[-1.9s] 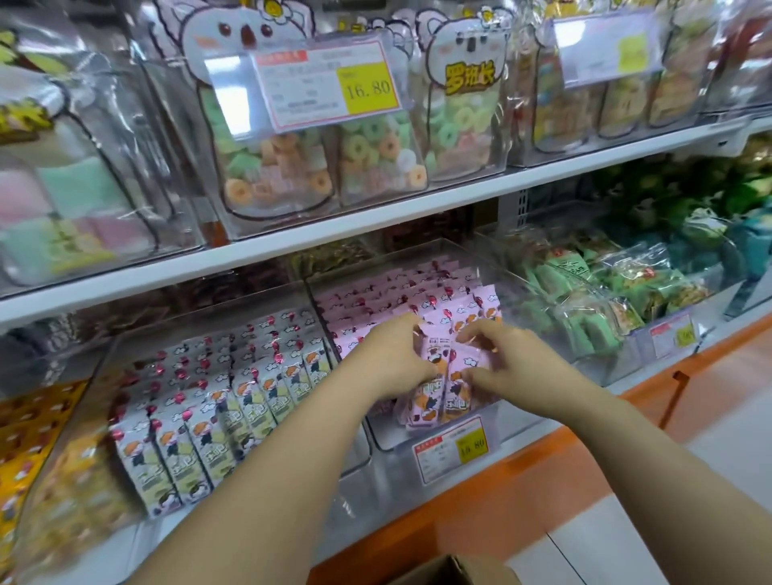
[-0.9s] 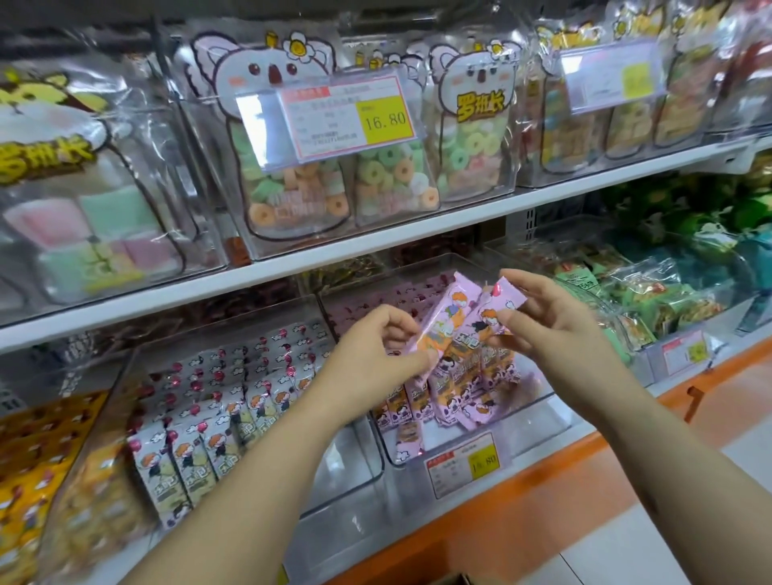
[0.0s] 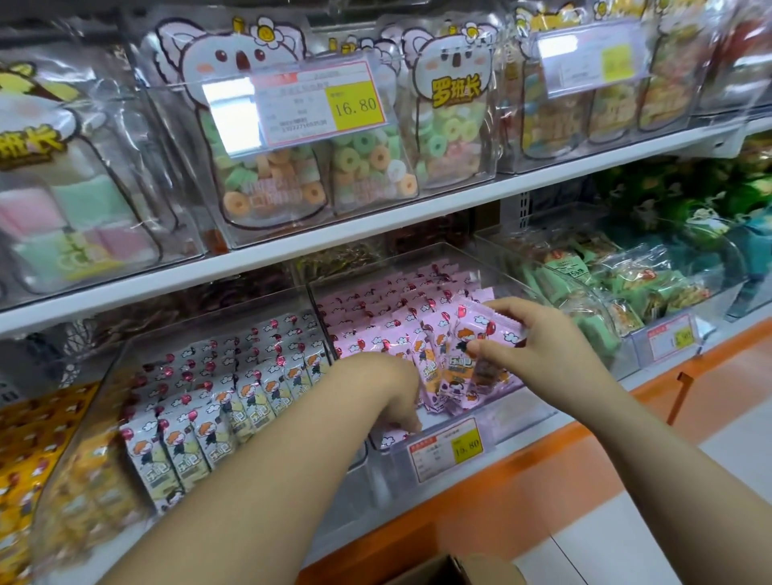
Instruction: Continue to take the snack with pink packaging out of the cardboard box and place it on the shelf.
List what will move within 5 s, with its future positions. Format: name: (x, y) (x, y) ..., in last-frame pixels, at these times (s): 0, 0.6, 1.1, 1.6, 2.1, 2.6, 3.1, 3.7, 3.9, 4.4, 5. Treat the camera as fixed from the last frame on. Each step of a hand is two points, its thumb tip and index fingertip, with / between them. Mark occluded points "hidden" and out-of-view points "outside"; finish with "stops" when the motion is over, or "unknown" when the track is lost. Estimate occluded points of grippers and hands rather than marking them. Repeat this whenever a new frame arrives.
pink snack packet: (462, 353) (451, 360) (403, 374) (388, 387) (410, 375) hidden hidden hidden hidden hidden hidden
pink snack packet: (496, 350) (482, 351) (427, 381) (410, 394) (429, 368) hidden hidden hidden hidden hidden hidden
pink snack packet: (393, 434) (393, 372) (371, 381) (366, 395) (391, 391) hidden hidden hidden hidden hidden hidden
pink snack packet: hidden hidden hidden hidden (488, 377) (488, 377) (494, 372) (511, 293) (489, 291) (455, 318) (445, 369)
pink snack packet: hidden hidden hidden hidden (503, 392) (503, 392) (503, 392) (511, 339) (525, 331) (536, 327) (472, 364)
left hand: (417, 422)/(405, 411) (378, 367)/(409, 345) (363, 370)/(386, 345) (365, 345)/(380, 343) (395, 336)/(406, 328) (480, 404)/(487, 378) (480, 397)/(505, 373) (520, 357)/(521, 312) (477, 303)/(496, 294) (456, 311)/(455, 296) (445, 346)/(453, 305)
right hand: (466, 340)/(474, 302) (454, 343)/(461, 304) (402, 364)/(400, 338) (383, 375)/(377, 339) (458, 333)/(450, 311) (512, 354)/(500, 343) (525, 340)/(510, 330) (524, 317)/(534, 305) (541, 326)/(551, 294) (548, 320)/(541, 273) (471, 346)/(450, 305)

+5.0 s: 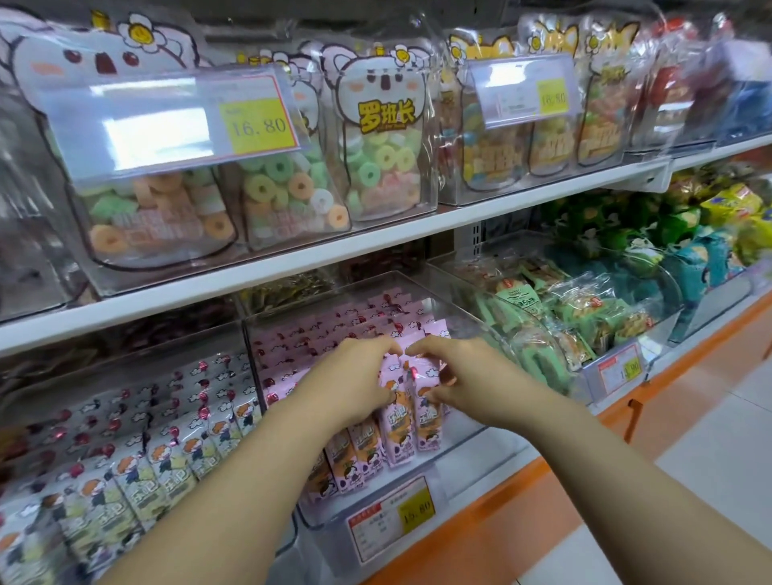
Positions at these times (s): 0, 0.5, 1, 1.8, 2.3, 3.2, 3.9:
pink snack packet: (396, 414) (388, 421) (387, 428) (367, 467) hidden hidden hidden
pink snack packet: (426, 404) (411, 412) (407, 412) (392, 457) hidden hidden hidden
left hand: (394, 389)/(403, 341) (379, 392)/(383, 344) (376, 395)/(367, 355) (372, 570)/(393, 553) outside outside outside
right hand: (422, 387)/(400, 342) (400, 393)/(408, 355) (403, 402)/(397, 356) outside/(399, 570) outside outside outside

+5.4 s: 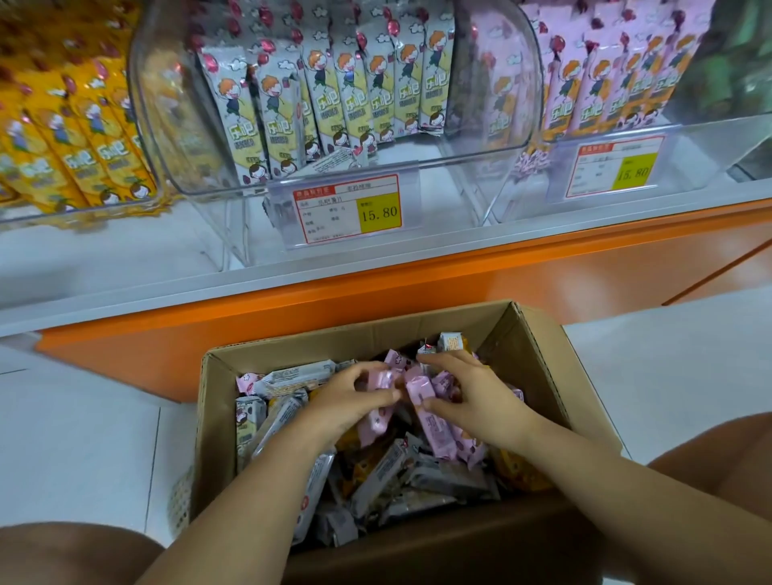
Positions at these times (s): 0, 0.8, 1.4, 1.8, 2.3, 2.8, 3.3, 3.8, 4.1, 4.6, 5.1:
bunch of pink snack packets: (416, 408) (459, 325) outside outside (597, 73) (550, 119) hidden hidden hidden hidden hidden
pink snack packet: hidden hidden hidden hidden hidden outside outside outside outside (657, 72) (692, 60)
pink snack packet: hidden hidden hidden hidden hidden hidden outside outside outside (689, 69) (684, 87)
left hand: (400, 390)/(395, 368) (448, 331)/(436, 273) outside outside (582, 38)/outside outside outside outside outside (687, 39)/outside (722, 4)/outside
right hand: (420, 400)/(412, 352) (464, 333)/(470, 268) outside (669, 19)/outside (596, 108)/outside (573, 88)/(590, 57) outside outside outside (709, 51)/outside (727, 54)/(702, 9)

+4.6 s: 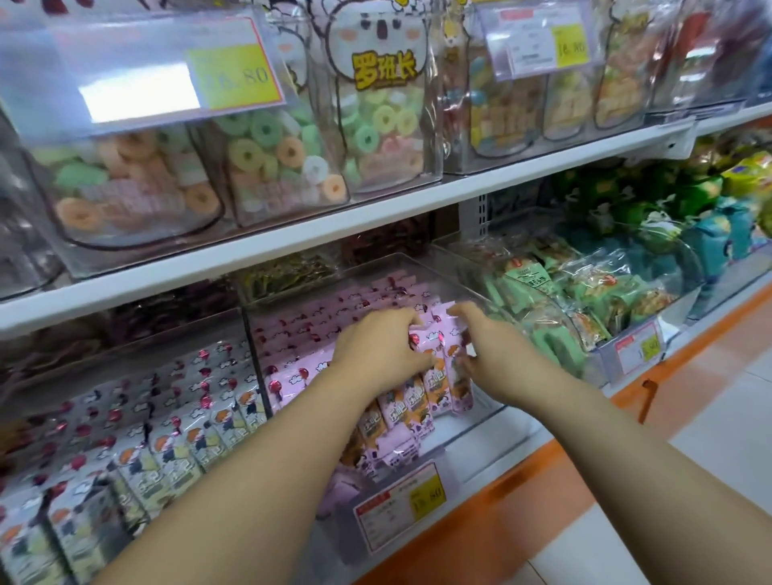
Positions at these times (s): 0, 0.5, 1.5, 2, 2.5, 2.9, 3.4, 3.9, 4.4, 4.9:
pink snack packet: (433, 368) (435, 381) (440, 394) (440, 394) (440, 394) (440, 394) hidden hidden hidden hidden
pink snack packet: (456, 358) (458, 373) (462, 384) (462, 384) (462, 384) (462, 384) hidden hidden hidden hidden
pink snack packet: (397, 445) (397, 445) (431, 316) (496, 332) (473, 347) (468, 352) (468, 342) stops
pink snack packet: (341, 490) (341, 490) (341, 490) (341, 490) (341, 490) (341, 490) (341, 490) (342, 435) (334, 380) (298, 433)
left hand: (438, 347)/(423, 314) (429, 349)/(423, 320) (388, 332)/(390, 312) (459, 350)/(452, 310) (455, 359)/(447, 326) (447, 352)/(448, 300) (338, 397)/(349, 381) (319, 418)/(333, 394) (331, 399)/(336, 353) (329, 405)/(322, 325)
right hand: (460, 348)/(447, 304) (469, 352)/(441, 321) (465, 313)/(474, 276) (497, 326)/(483, 289) (471, 329)/(456, 307) (468, 349)/(465, 315) (360, 434)/(352, 411) (346, 407)/(331, 383) (352, 385)/(361, 358) (313, 442)/(305, 387)

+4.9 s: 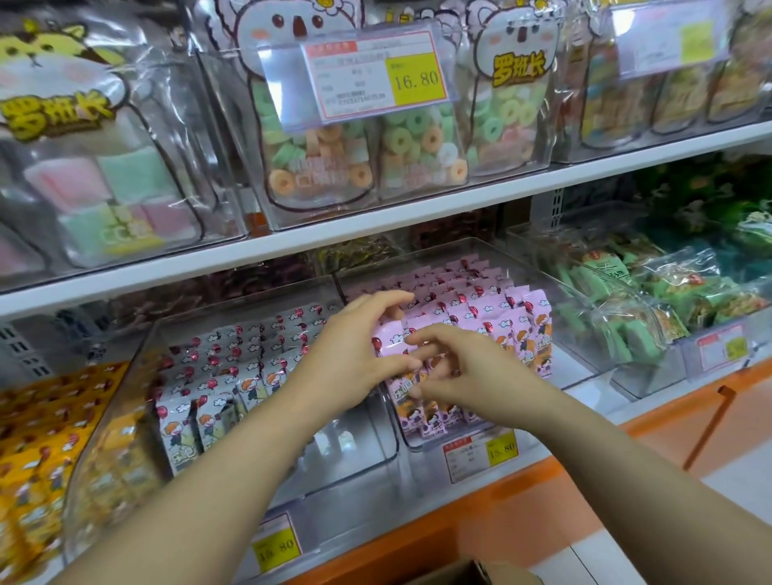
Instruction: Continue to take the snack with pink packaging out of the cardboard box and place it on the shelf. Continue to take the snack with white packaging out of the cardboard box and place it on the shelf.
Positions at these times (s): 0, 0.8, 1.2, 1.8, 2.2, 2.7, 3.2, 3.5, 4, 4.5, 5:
pink snack packet: (399, 376) (405, 410) hidden hidden hidden hidden hidden hidden hidden hidden hidden
white snack packet: hidden (213, 502) (215, 499) (234, 436) (231, 432) (242, 426) stops
left hand: (421, 359)/(419, 291) (232, 397)/(247, 375) (91, 460)/(116, 431) (87, 462)/(116, 439) (84, 464)/(115, 438) (31, 580)/(72, 544) outside outside outside outside outside
right hand: (407, 388)/(401, 342) (370, 364)/(364, 352) (255, 474)/(243, 461) (245, 427)/(241, 397) (228, 417)/(224, 370) (209, 460)/(197, 435) outside outside outside outside outside

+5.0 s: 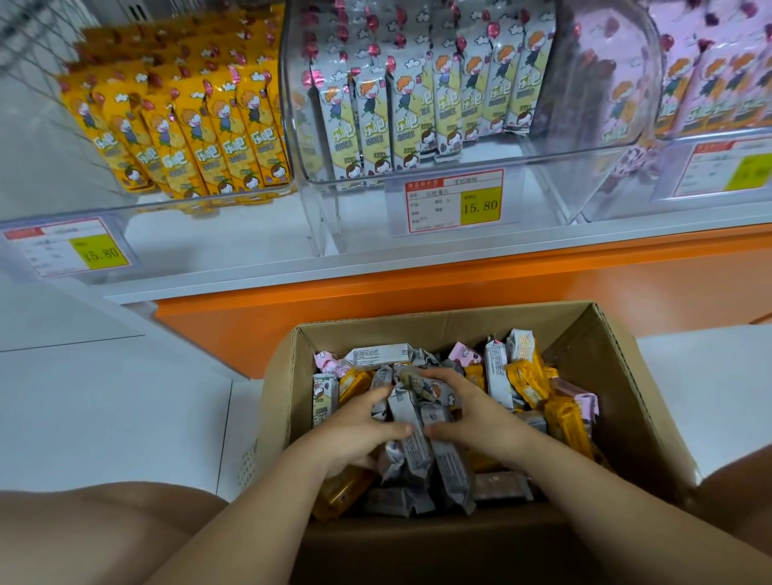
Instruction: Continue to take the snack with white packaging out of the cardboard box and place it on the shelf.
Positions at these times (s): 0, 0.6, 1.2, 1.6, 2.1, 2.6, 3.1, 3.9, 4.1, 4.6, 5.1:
bunch of white snack packets: (420, 432) (465, 413) outside outside (486, 80) (488, 116) (477, 156) stops
white snack packet: hidden hidden hidden hidden hidden (444, 93) (427, 70) (462, 71) (469, 56) (439, 76) (432, 111)
white snack packet: hidden hidden hidden hidden hidden (556, 80) (536, 24) (505, 70) (510, 69) (501, 91) (490, 105)
left hand: (417, 423)/(392, 375) (452, 365)/(428, 302) (480, 16)/outside (443, 46)/outside (464, 151)/(482, 73) (437, 92)/(453, 48) (419, 55)/(446, 22) (490, 18)/(476, 11) (489, 36)/outside (461, 36)/(462, 13) (451, 64)/(439, 29)
right hand: (423, 429)/(417, 371) (449, 374)/(431, 267) (486, 20)/outside (441, 64)/outside (493, 119)/(500, 55) (518, 91)/(518, 57) outside (481, 46)/outside (491, 35)/outside (474, 67)/(491, 39) (463, 85)/(469, 28)

